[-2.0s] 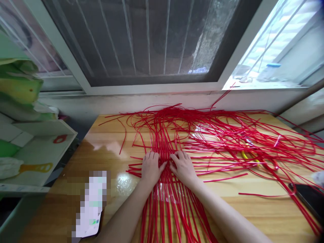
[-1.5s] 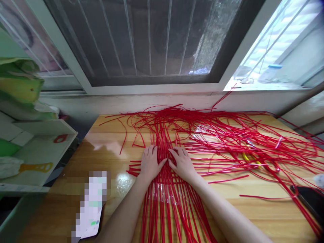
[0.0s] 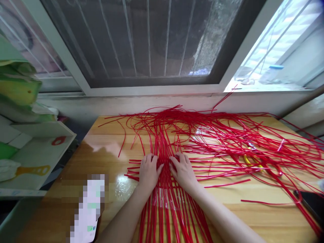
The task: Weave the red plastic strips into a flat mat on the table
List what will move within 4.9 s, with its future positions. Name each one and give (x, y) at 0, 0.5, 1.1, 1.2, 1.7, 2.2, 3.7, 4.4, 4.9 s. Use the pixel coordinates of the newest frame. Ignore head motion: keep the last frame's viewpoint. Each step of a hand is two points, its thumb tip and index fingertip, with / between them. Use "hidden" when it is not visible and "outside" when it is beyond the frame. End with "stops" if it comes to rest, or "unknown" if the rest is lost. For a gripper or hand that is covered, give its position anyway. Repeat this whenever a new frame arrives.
left hand: (162, 163)/(158, 159) (171, 168)/(171, 155) (171, 168)/(171, 155) (171, 168)/(171, 156) (148, 156)/(144, 155) (144, 161)/(148, 155) (146, 173)/(149, 160) (149, 173)/(148, 160) (150, 173)/(146, 160)
right hand: (173, 164)/(170, 158) (173, 167)/(170, 159) (174, 167)/(170, 159) (174, 167)/(170, 159) (172, 165)/(170, 159) (173, 165)/(169, 158) (196, 185)/(188, 172) (192, 191)/(186, 175) (186, 202)/(187, 183)

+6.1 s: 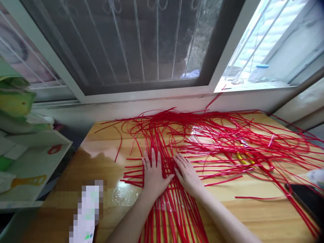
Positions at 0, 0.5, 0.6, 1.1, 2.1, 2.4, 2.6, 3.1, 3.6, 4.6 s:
left hand: (172, 174)/(160, 153) (170, 173)/(160, 157) (170, 172)/(161, 157) (169, 172)/(162, 157) (172, 172)/(172, 159) (173, 173)/(172, 159) (174, 173)/(172, 159) (175, 175)/(173, 160) (172, 172)/(171, 159) (156, 166)/(158, 156)

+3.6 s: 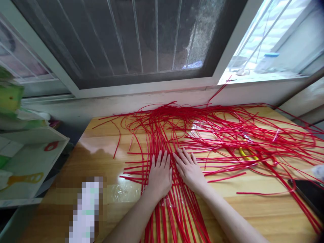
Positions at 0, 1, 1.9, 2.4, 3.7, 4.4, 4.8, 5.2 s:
left hand: (172, 169)/(171, 155) (155, 162)/(157, 152) (160, 164)/(161, 152) (160, 163)/(161, 152) (162, 176)/(164, 154) (162, 171)/(162, 153) (157, 161)/(156, 150) (158, 159)/(156, 152)
right hand: (177, 164)/(173, 154) (175, 169)/(168, 158) (167, 175)/(161, 161) (169, 174)/(161, 161) (169, 177)/(163, 159) (169, 179)/(162, 161) (173, 165)/(170, 152) (174, 164)/(170, 153)

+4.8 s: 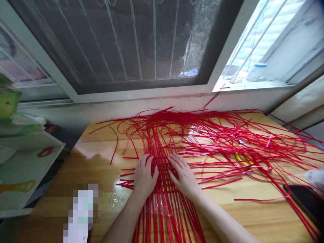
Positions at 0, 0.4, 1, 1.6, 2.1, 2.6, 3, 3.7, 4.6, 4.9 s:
single red plastic strip: hidden hidden hidden hidden hidden (193, 152) (190, 153) (183, 153) stops
left hand: (155, 167)/(153, 156) (156, 165)/(153, 158) (155, 164)/(154, 160) (163, 158)/(164, 152) (174, 165)/(177, 155) (176, 168)/(178, 157) (178, 167)/(177, 154) (177, 167)/(175, 156) stops
right hand: (171, 171)/(167, 157) (171, 170)/(167, 158) (172, 171)/(167, 161) (173, 171)/(168, 161) (174, 171)/(169, 166) (192, 154)/(189, 153) (190, 155)/(187, 151) (182, 153)/(180, 152) (182, 152)/(181, 154) (180, 151)/(180, 155)

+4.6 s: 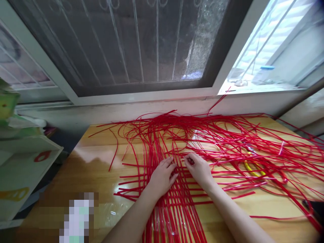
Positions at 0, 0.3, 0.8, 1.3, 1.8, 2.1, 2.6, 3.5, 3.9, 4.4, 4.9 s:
single red plastic strip: (187, 159) (185, 160) (184, 160) (184, 159) (181, 159) (179, 159) (179, 160) stops
left hand: (177, 175)/(179, 165) (178, 175)/(179, 164) (177, 174)/(175, 158) (177, 174)/(177, 163) (175, 174)/(177, 164) (174, 174)/(171, 156) (178, 176)/(167, 151) (179, 176)/(167, 151) (169, 166)/(168, 150) (168, 166)/(171, 154) (168, 166)/(170, 155)
right hand: (186, 159)/(185, 162) (184, 159)/(183, 162) (183, 160)/(182, 162) (183, 160)/(182, 162) (181, 162)/(180, 163) (180, 162)/(177, 161) (179, 163)/(177, 162) (179, 160)/(178, 160) (180, 161)/(178, 162) (179, 161)/(178, 164) (178, 161)/(175, 161)

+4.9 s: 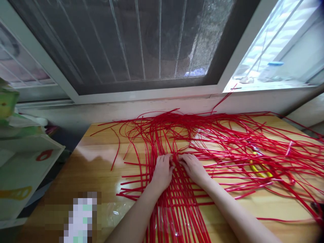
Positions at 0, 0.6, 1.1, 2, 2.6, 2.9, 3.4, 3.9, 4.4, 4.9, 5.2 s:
single red plastic strip: (180, 159) (180, 159) (178, 159) (173, 158) (171, 158) stops
left hand: (171, 166)/(173, 155) (171, 166)/(173, 157) (171, 166)/(172, 157) (166, 161)/(168, 157) (162, 156)/(164, 152) (167, 164)/(167, 158) (168, 161)/(166, 154) (168, 163)/(168, 160) (161, 159)/(162, 154) (161, 158)/(162, 156) (163, 163)/(163, 157)
right hand: (181, 161)/(178, 161) (182, 160)/(179, 157) (181, 162)/(175, 159) (178, 154)/(172, 151) (172, 163)/(171, 163) (173, 160)/(172, 159) (169, 157)/(169, 155) (171, 154)/(171, 154) (173, 163)/(167, 154) (168, 159)/(168, 160) (168, 158)/(168, 159)

